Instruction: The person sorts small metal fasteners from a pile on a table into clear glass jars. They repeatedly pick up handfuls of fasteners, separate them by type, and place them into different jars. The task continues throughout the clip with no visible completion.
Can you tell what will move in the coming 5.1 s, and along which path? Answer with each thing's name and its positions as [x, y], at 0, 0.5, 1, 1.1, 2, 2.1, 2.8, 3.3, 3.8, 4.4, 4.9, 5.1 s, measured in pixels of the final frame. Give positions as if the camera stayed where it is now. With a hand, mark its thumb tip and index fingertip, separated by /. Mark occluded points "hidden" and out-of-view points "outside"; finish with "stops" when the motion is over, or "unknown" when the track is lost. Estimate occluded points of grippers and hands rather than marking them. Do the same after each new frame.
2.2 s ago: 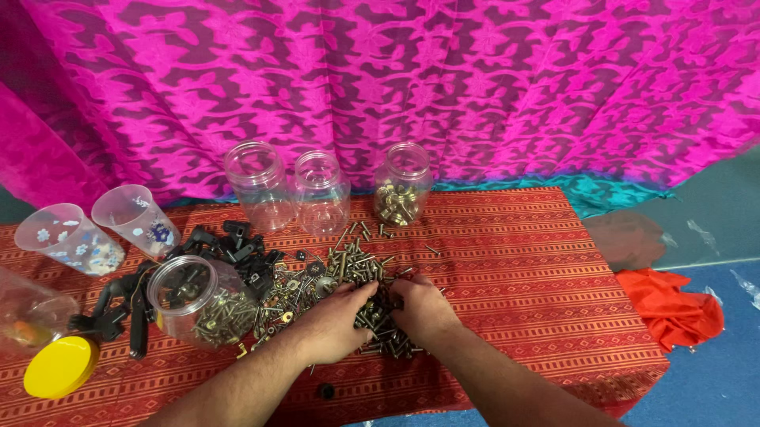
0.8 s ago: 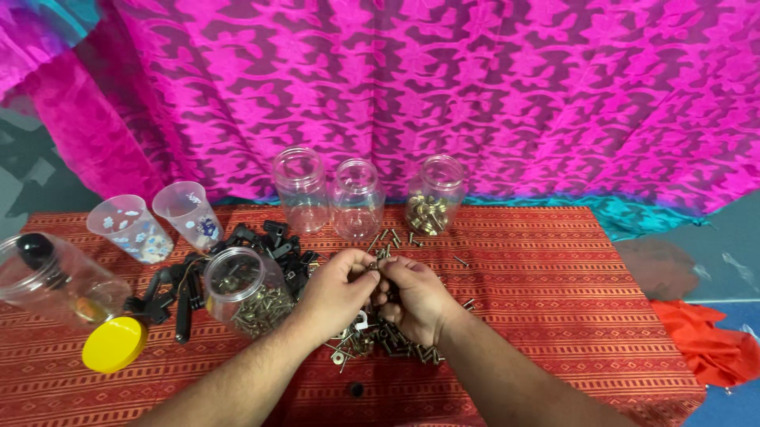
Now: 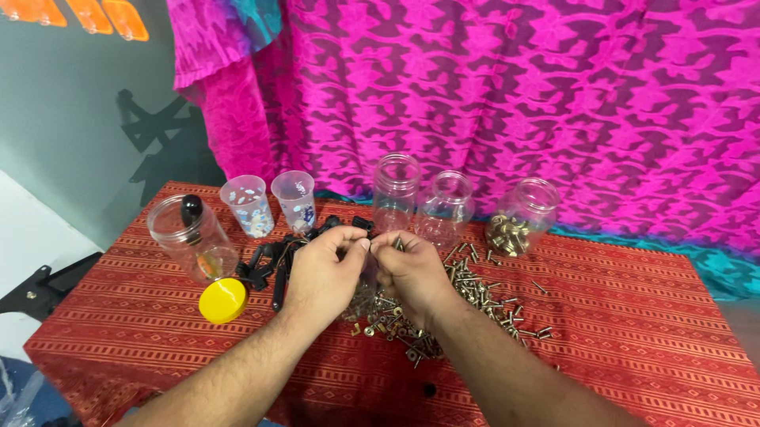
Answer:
handful of metal screws: [395, 246] [370, 245] [361, 246] [362, 245] [356, 254] [360, 250] [370, 244] [361, 243] [357, 241] [370, 241] [359, 243] [356, 245]
left hand: [363, 242]/[362, 236] [338, 259]/[335, 247] [354, 257]/[351, 238] [354, 254]/[351, 238] [358, 267]/[358, 245] [358, 264]/[362, 245] [337, 256]/[339, 246] [354, 263]/[350, 256] [353, 257]/[341, 259] [339, 253]/[328, 256] [358, 262]/[338, 260] [351, 262]/[338, 263]
right hand: [375, 247]/[376, 248] [384, 222]/[364, 224] [395, 208]/[352, 219] [396, 208]/[353, 219] [389, 211]/[345, 221] [385, 211]/[342, 222] [395, 212]/[369, 217] [384, 212]/[346, 220] [382, 215]/[342, 226] [395, 212]/[368, 217] [380, 220]/[351, 218] [371, 222]/[347, 222]

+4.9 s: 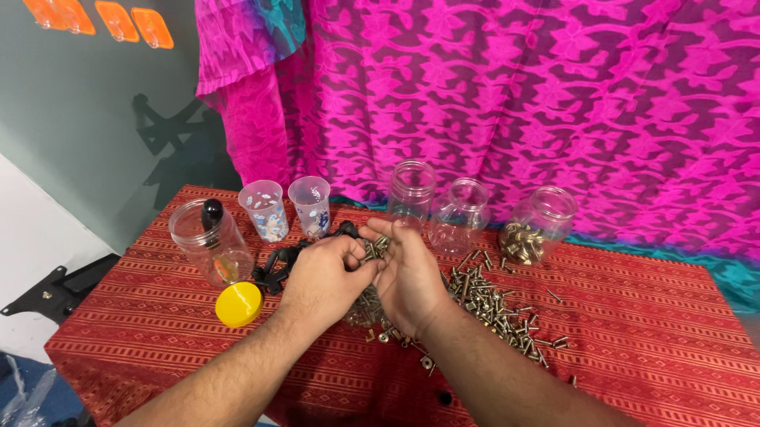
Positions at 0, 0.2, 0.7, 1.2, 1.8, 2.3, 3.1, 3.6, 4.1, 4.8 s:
handful of metal screws: [376, 248] [373, 249] [376, 253] [392, 249] [379, 246] [388, 245] [371, 250] [369, 254] [381, 258] [375, 256]
left hand: [376, 267]/[355, 265] [368, 267]/[355, 267] [372, 262]/[362, 264] [358, 261]/[349, 257] [376, 259]/[357, 251] [356, 247]/[353, 245] [362, 256]/[359, 249] [352, 239]/[353, 245] [347, 247]/[343, 255] [373, 268]/[372, 257]
right hand: [398, 225]/[368, 223] [389, 227]/[364, 227] [383, 235]/[363, 231] [407, 227]/[390, 225] [407, 217]/[368, 221] [415, 217]/[384, 220] [391, 226]/[358, 230] [370, 235]/[364, 236] [385, 236]/[368, 233] [419, 214]/[356, 227]

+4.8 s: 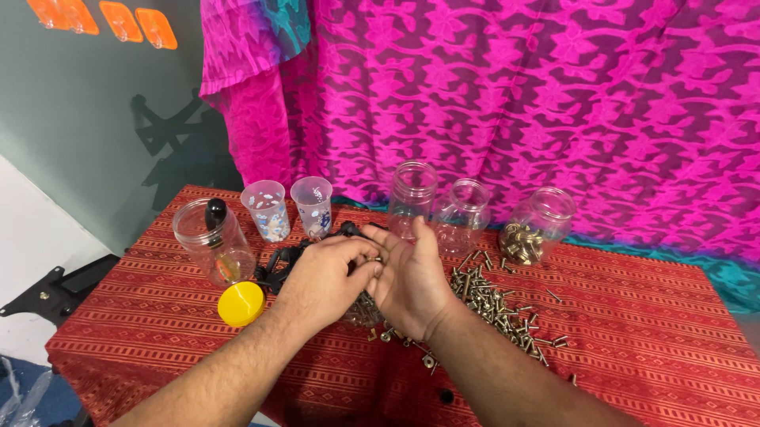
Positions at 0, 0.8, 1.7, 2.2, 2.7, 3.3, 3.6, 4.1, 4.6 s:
handful of metal screws: [376, 256] [369, 261] [361, 246] [359, 239] [460, 224] [540, 222] [586, 211] [591, 217] [556, 210]
left hand: [375, 269]/[374, 258] [356, 245]/[360, 241] [356, 247]/[356, 240] [347, 232]/[348, 224] [435, 216]/[437, 201] [507, 223]/[505, 211] [528, 220]/[521, 206] [547, 228]/[540, 217] [536, 221]/[534, 207]
right hand: [421, 215]/[358, 228] [364, 248]/[359, 241] [357, 241]/[355, 237] [361, 238]/[359, 230] [445, 221]/[442, 219] [523, 216]/[521, 214] [569, 200]/[567, 195] [574, 212]/[575, 205] [549, 210]/[550, 200]

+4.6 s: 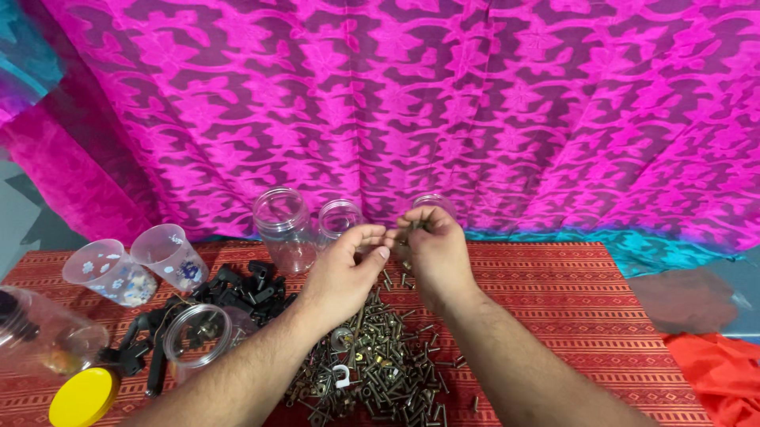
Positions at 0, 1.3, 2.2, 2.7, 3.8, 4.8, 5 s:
handful of metal screws: [416, 228] [203, 320] [196, 330] [210, 314] hidden hidden hidden
left hand: [386, 250]/[387, 231] [141, 345]/[138, 335] [153, 351]/[155, 330] [160, 356]/[159, 327] [163, 350]/[159, 344] [349, 420]/[354, 367] [344, 420]/[356, 368]
right hand: [410, 229]/[408, 217] [188, 321]/[188, 314] [202, 332]/[189, 327] [200, 314]/[202, 302] [242, 320]/[237, 325] outside/[395, 355] [372, 426]/[385, 355]

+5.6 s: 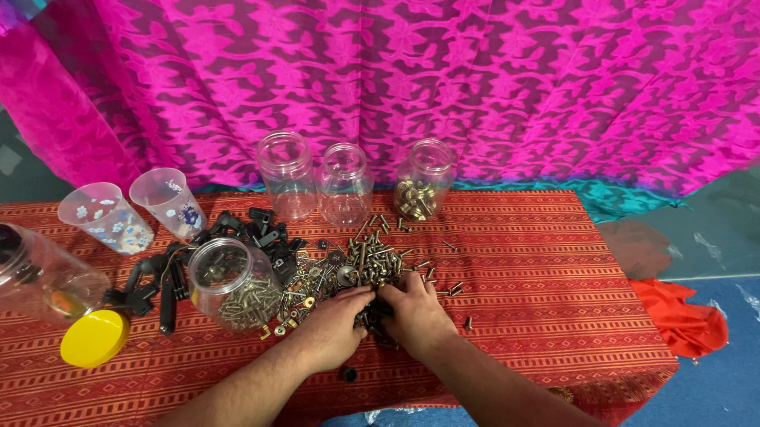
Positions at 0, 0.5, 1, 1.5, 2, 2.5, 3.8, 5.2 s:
handful of metal screws: [380, 307] [384, 303] [376, 285] [354, 276] [337, 281] [295, 266] [223, 245] [393, 171]
left hand: [364, 333]/[370, 293] [366, 334]/[371, 292] [369, 300]/[365, 276] [345, 280]/[340, 270] [314, 274]/[306, 281] [287, 280]/[278, 276] [199, 270]/[207, 272] [348, 214]/[349, 161]
right hand: [390, 326]/[381, 294] [398, 310]/[386, 298] [386, 280]/[387, 273] [355, 270]/[354, 265] [336, 260]/[321, 260] [296, 266]/[292, 248] [220, 247]/[227, 245] [375, 169]/[374, 166]

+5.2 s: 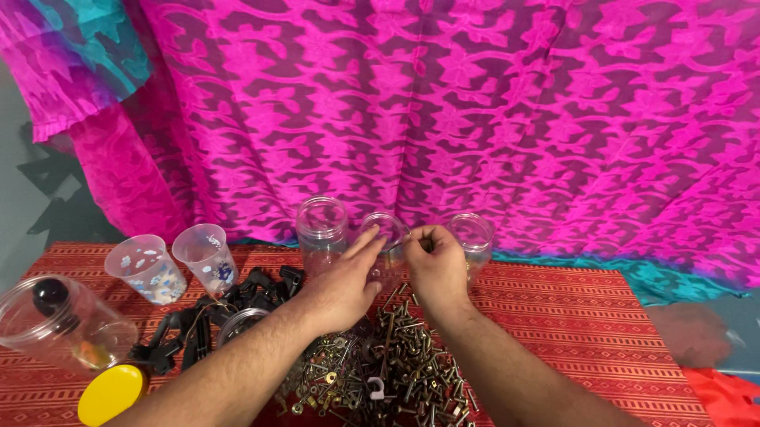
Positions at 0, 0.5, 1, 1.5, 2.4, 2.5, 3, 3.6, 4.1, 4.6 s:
handful of metal screws: [426, 244] [422, 237] [390, 231] [359, 222] [288, 275] [280, 287] [258, 296] [256, 310] [235, 336] [224, 340]
left hand: [377, 288]/[383, 232] [363, 259]/[360, 230] [334, 259]/[326, 249] [325, 267]/[323, 262] [252, 300]/[248, 283] [242, 300]/[241, 283] [241, 317]/[245, 308] [206, 345]/[208, 344] [193, 352]/[192, 325] [199, 348]/[198, 346]
right hand: [408, 242]/[407, 239] [403, 231]/[404, 230] [370, 228]/[369, 227] [342, 223]/[341, 221] [283, 258]/[276, 253] [271, 269]/[268, 259] [279, 263]/[236, 280] [261, 312]/[256, 289] [234, 309]/[232, 309] [255, 298]/[210, 318]

